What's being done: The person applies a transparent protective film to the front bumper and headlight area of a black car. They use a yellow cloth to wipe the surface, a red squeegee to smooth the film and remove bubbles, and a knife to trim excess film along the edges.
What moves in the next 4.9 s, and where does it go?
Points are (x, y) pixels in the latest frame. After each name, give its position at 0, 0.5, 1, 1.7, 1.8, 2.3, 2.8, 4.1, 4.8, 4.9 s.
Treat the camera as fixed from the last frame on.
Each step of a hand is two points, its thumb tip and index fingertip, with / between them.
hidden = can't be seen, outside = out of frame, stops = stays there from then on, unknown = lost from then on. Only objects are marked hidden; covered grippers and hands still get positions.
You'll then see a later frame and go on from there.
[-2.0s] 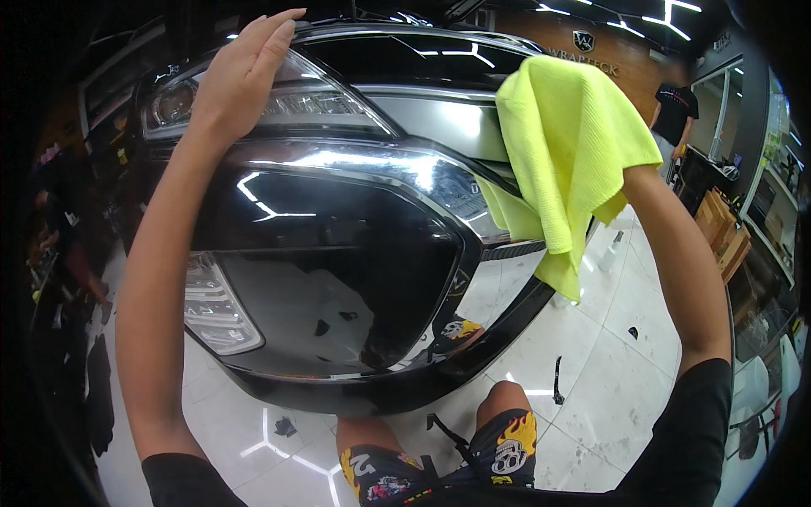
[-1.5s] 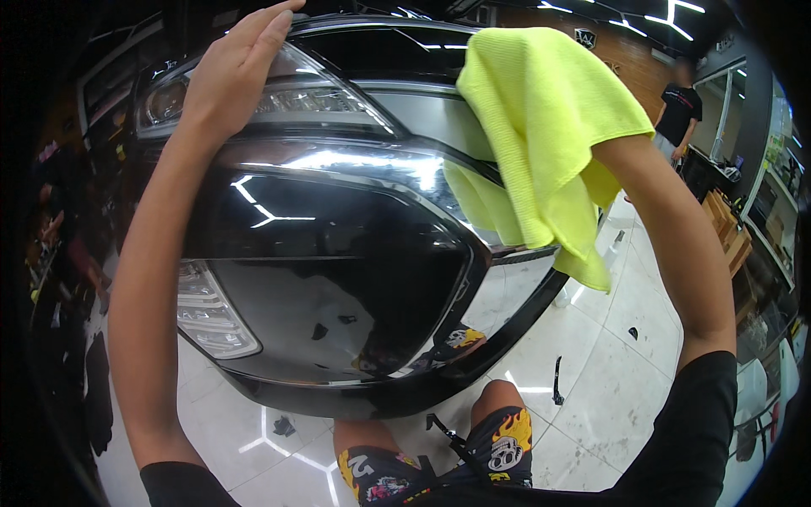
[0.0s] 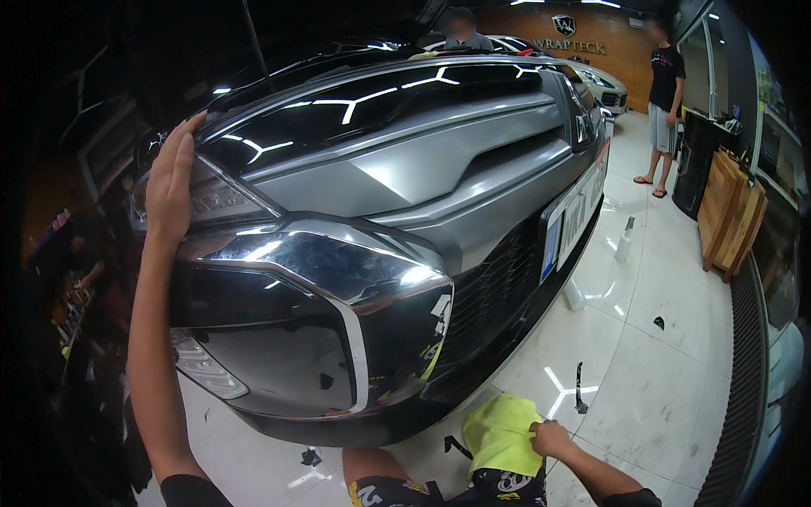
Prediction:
white squeegee with red edge: hidden (425, 46) (432, 27) (373, 156) (373, 156) (376, 152) (386, 155) (396, 149) (355, 157) (356, 159)
left hand: (185, 140)/(201, 116) (193, 143)/(203, 120) (192, 146)/(208, 123) (198, 143)/(212, 117) stops
right hand: (531, 438)/(531, 431) (438, 31)/(440, 33) (449, 19)/(451, 12) (414, 167)/(358, 151) (413, 166)/(357, 148) (414, 163)/(375, 137) (423, 166)/(383, 145) (434, 160)/(405, 140) (388, 169)/(360, 142) (389, 168)/(364, 143)

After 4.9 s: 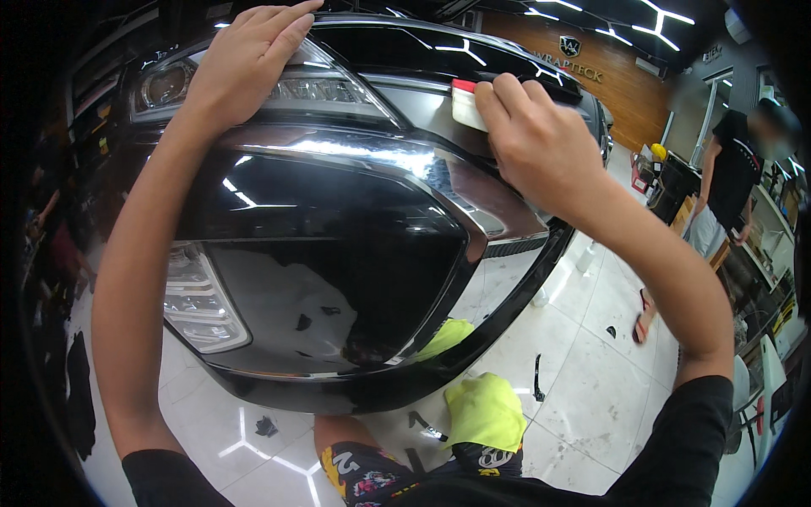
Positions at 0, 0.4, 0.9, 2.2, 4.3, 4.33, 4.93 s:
white squeegee with red edge: (469, 104) (485, 100) (543, 123) (550, 109) (532, 96) (528, 97) (584, 137)
left hand: (295, 25)/(311, 0) (293, 22)/outside (295, 23)/(308, 2) (283, 21)/(297, 0) (289, 21)/(303, 1) (289, 21)/(303, 1) (283, 30)/(299, 11)
right hand: (496, 123)/(486, 94) (516, 123)/(500, 90) (564, 138)/(543, 109) (564, 116)/(549, 94) (540, 83)/(526, 86) (540, 83)/(525, 86) (593, 116)/(565, 108)

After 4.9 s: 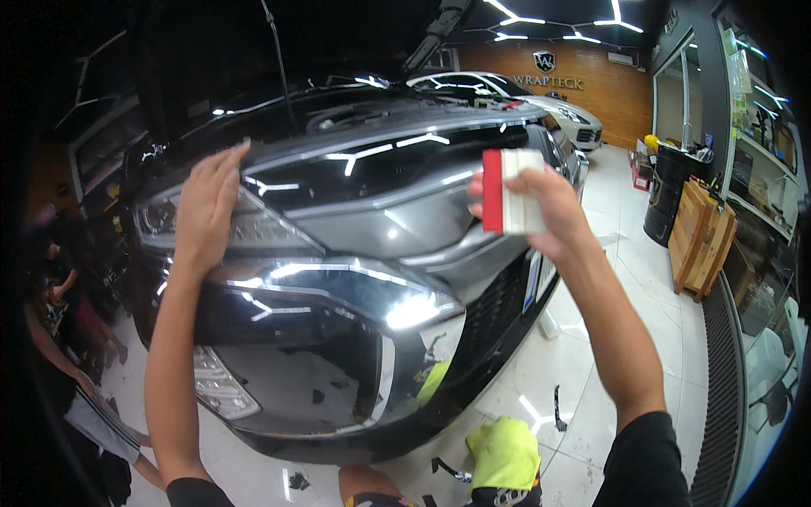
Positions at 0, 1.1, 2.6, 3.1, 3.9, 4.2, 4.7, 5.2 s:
white squeegee with red edge: (512, 191) (372, 261) (254, 167) (412, 252) (375, 245) (417, 237) (406, 234) (405, 235)
left hand: (232, 175)/(242, 147) (335, 250)/(341, 246) (257, 126)/(248, 140) (290, 142)/(304, 118) (280, 150)/(286, 148) stops
right hand: (514, 169)/(490, 166) (361, 184)/(373, 185) (436, 106)/(453, 108) (416, 246)/(432, 189) (379, 239)/(407, 210) (407, 231)/(432, 207) (399, 230)/(422, 210) (395, 230)/(420, 210)

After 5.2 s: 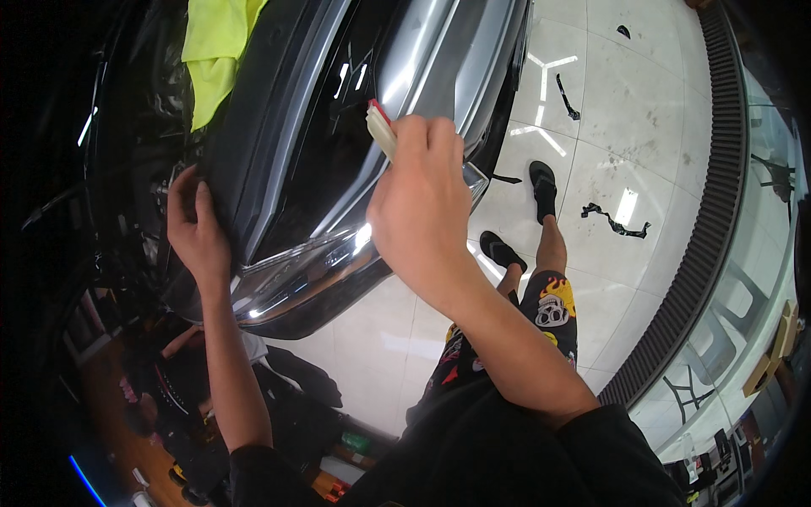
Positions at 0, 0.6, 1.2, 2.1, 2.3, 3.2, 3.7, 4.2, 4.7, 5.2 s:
white squeegee with red edge: (381, 128) (228, 160) (220, 155) stops
spray bottle with black trigger: hidden hidden hidden (516, 7) (516, 7) (587, 8) (652, 78) (632, 119) (593, 155) (598, 184)
left hand: (200, 185)/(194, 169) (205, 187)/(198, 170) (211, 193)/(198, 175) (580, 34)/(572, 34) (531, 14)/(518, 19) (601, 20)/(589, 16) (661, 80)/(653, 83) (647, 117)/(617, 118) (496, 167)/(448, 130) (395, 161)/(363, 122)
right hand: (394, 174)/(399, 139) (258, 166)/(250, 141) (338, 116)/(294, 97) outside outside (608, 25)/(603, 22) (604, 62)/(587, 54) (674, 159)/(602, 97) (606, 111)/(568, 75) (602, 171)/(574, 156)

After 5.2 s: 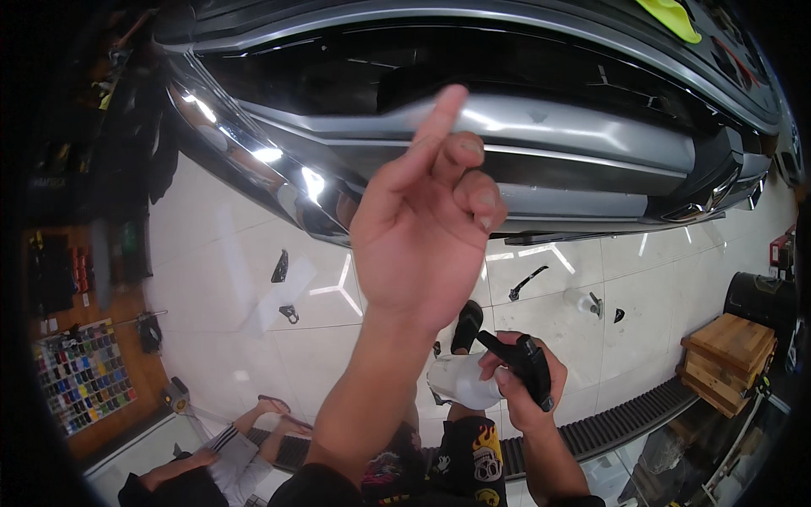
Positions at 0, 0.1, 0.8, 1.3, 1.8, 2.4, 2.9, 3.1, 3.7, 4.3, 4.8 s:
spray bottle with black trigger: (482, 376) (494, 375) (514, 310) (470, 309) (467, 288) hidden hidden hidden (468, 288) (423, 312) (363, 417)
left hand: (412, 148)/(450, 91) (434, 150)/(461, 111) (360, 116)/(314, 119) (313, 61)/(291, 38) (200, 3)/outside (234, 28)/(244, 4) (276, 37)/(284, 2) (254, 25)/(269, 0) outside outside outside
right hand: (496, 373)/(498, 338) (500, 377)/(502, 342) (502, 304)/(520, 286) (477, 300)/(497, 296) (460, 293)/(469, 290) (476, 278)/(480, 267) outside outside (477, 297)/(493, 297) (410, 315)/(428, 313) (461, 407)/(480, 427)

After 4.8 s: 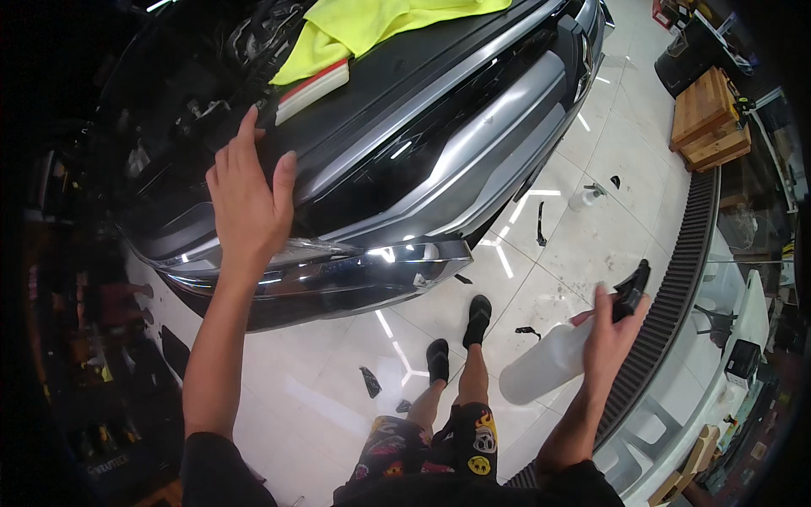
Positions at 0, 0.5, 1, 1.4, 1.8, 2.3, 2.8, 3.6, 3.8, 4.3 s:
spray bottle with black trigger: (564, 352) (493, 312) (529, 274) (526, 264) stops
red squeegee: outside outside outside outside outside (490, 75) (377, 363) (339, 197) (348, 183) (354, 192)
left hand: (289, 153)/(253, 109) (288, 154)/(257, 109) (269, 166)/(232, 125) (234, 218)/(178, 158) (210, 223)/(177, 186) (242, 192)/(206, 146) (330, 297)/(334, 280) (193, 169)/(201, 148) (195, 178)/(202, 142) (193, 178)/(204, 140)
right hand: (598, 292)/(615, 294) (469, 295)/(456, 259) (540, 255)/(555, 244) (528, 273)/(537, 262) (601, 32)/(596, 22) outside (375, 345)/(391, 327) (362, 219)/(391, 177) (374, 195)/(403, 157) (366, 206)/(405, 164)

